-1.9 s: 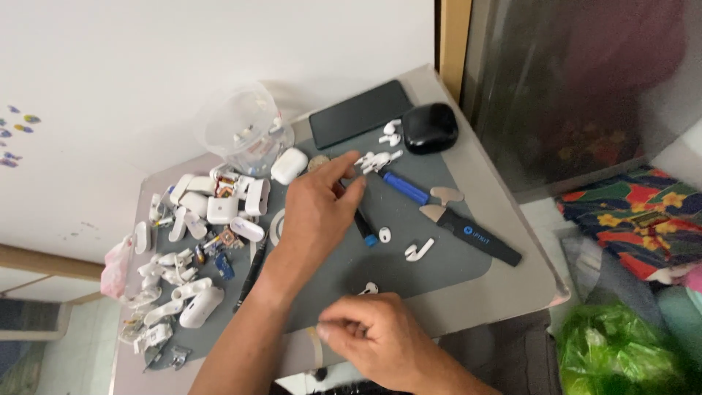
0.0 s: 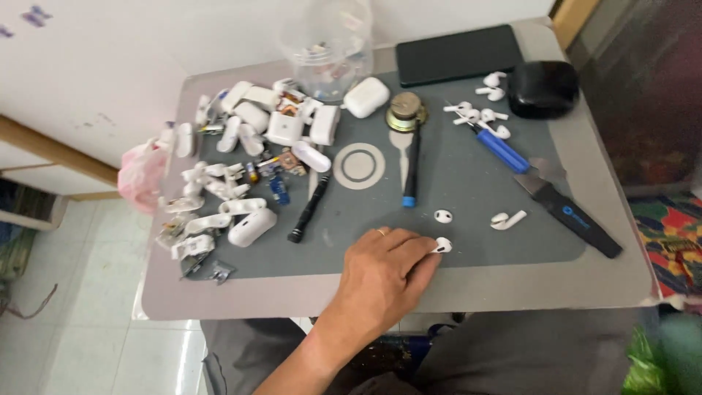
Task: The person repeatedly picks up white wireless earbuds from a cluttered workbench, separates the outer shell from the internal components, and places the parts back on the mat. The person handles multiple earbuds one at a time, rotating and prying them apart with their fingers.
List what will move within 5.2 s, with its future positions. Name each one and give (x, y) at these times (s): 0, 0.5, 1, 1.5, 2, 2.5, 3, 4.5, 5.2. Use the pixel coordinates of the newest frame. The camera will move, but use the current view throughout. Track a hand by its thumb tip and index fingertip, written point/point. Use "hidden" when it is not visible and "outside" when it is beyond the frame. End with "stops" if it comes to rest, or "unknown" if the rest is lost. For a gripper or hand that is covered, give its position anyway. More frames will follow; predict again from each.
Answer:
white earbud body with stem: (441, 246) (421, 236) (409, 237) (406, 238) (483, 231) (492, 226) (473, 234) (445, 249) (449, 249)
white earbud shell cap: (443, 216) (443, 216) (443, 216) (443, 216) (443, 216) (413, 246) hidden (428, 243) (431, 248)
left hand: (438, 252)/(436, 247) (423, 248)/(421, 256) (377, 239)/(379, 232) (413, 242)/(412, 233) (425, 235)/(426, 219) (416, 248)/(424, 239) (408, 255)/(408, 257) (431, 252)/(436, 236) (443, 263)/(443, 241)

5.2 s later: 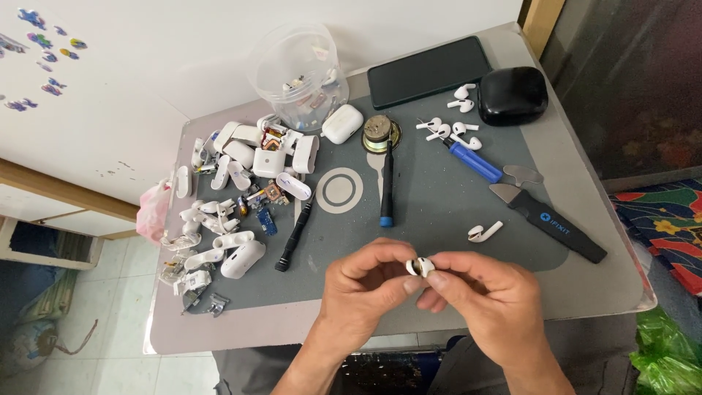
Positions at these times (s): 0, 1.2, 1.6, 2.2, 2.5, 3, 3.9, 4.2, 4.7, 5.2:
white earbud body with stem: (427, 267) (421, 271) (420, 272) (419, 278) (415, 275) (416, 273) (409, 283) stops
white earbud shell cap: (412, 267) (413, 269) (411, 269) (410, 274) (407, 273) (407, 273) (402, 281) stops
left hand: (416, 283)/(414, 261) (413, 287)/(413, 260) (405, 277)/(411, 261) (403, 286)/(410, 266) (401, 286)/(407, 263) (407, 288)/(409, 264) (398, 292)/(404, 270) (401, 292)/(404, 269) (402, 295)/(402, 269) (404, 300)/(400, 274)
right hand: (433, 279)/(429, 263) (426, 286)/(426, 269) (425, 283)/(424, 272) (423, 289)/(421, 275) (419, 287)/(417, 280) (422, 283)/(416, 279) (410, 292)/(410, 284) (417, 289)/(414, 285) stops

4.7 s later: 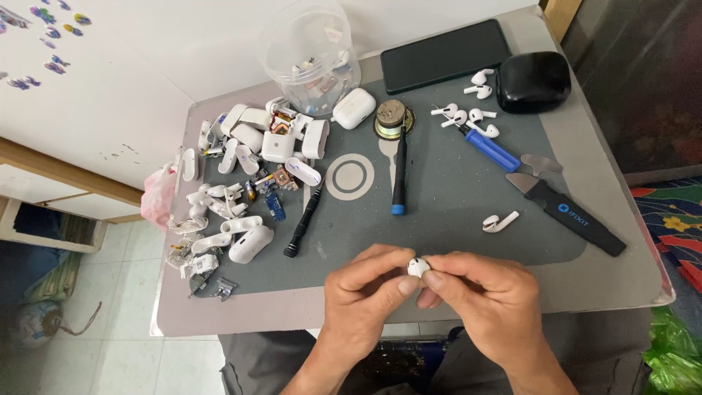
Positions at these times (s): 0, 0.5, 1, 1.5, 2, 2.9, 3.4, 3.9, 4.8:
left hand: (415, 283)/(415, 258) (418, 288)/(414, 262) (421, 290)/(415, 262) (420, 289)/(416, 261) (419, 293)/(416, 264) (413, 281)/(415, 261) (406, 272)/(412, 254) (413, 275)/(418, 257) (411, 264)/(410, 260)
right hand: (427, 278)/(423, 267) (428, 280)/(425, 268) (428, 279)/(425, 269) (430, 285)/(429, 272) (429, 286)/(426, 272) (425, 281)/(418, 275) (419, 272)/(415, 265) (424, 276)/(421, 261) (415, 276)/(409, 265)

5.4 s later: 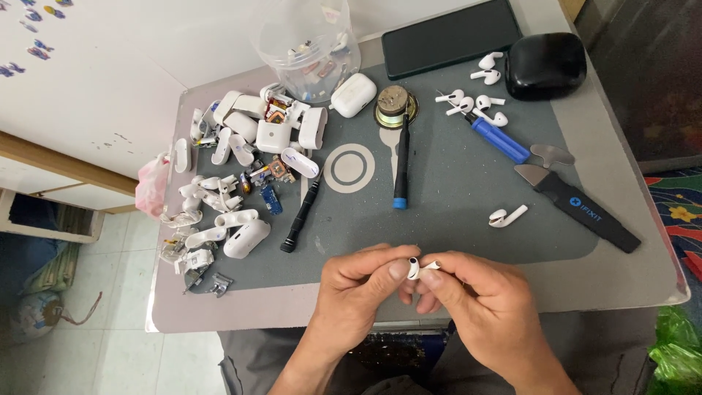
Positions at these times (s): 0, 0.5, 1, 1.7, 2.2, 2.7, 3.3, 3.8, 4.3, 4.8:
white earbud body with stem: (428, 268) (428, 267) (423, 277) (419, 275) (421, 278) (437, 269) (419, 274) (419, 282) (425, 280) (429, 271)
left hand: (404, 269)/(418, 253) (404, 266)/(416, 251) (401, 269)/(416, 259) (402, 262)/(412, 263) (405, 263)/(415, 274) (417, 262)/(428, 269) (405, 285)/(407, 259) (402, 291)/(407, 261) (408, 291)/(412, 266) (424, 286)/(420, 260)
right hand: (428, 274)/(415, 276) (425, 272)/(416, 275) (420, 283)/(413, 276) (414, 279)/(407, 274) (418, 281)/(414, 277) (432, 274)/(425, 288) (420, 279)/(410, 270) (421, 286)/(411, 280) (425, 282)/(417, 278) (433, 276)/(417, 265)

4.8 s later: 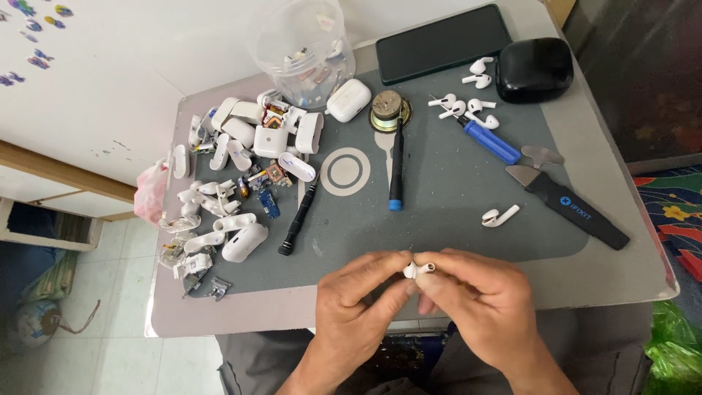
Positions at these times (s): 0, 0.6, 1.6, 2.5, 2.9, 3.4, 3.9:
white earbud body with stem: (422, 269) (422, 255) (425, 253) (420, 259) (410, 266) (410, 265) (414, 257)
white earbud shell cap: (410, 270) (408, 258) (419, 254) (411, 256) (403, 263) (404, 262) (407, 255)
left hand: (417, 284)/(414, 258) (421, 274)/(417, 261) (418, 268)/(419, 250) (407, 268)/(412, 251) (396, 269)/(409, 251) (396, 269)/(407, 252) (404, 266)/(410, 245)
right hand: (426, 273)/(410, 263) (433, 269)/(424, 244) (427, 266)/(424, 248) (421, 268)/(423, 257) (416, 276)/(419, 265) (410, 274)/(415, 265) (415, 266)/(416, 263)

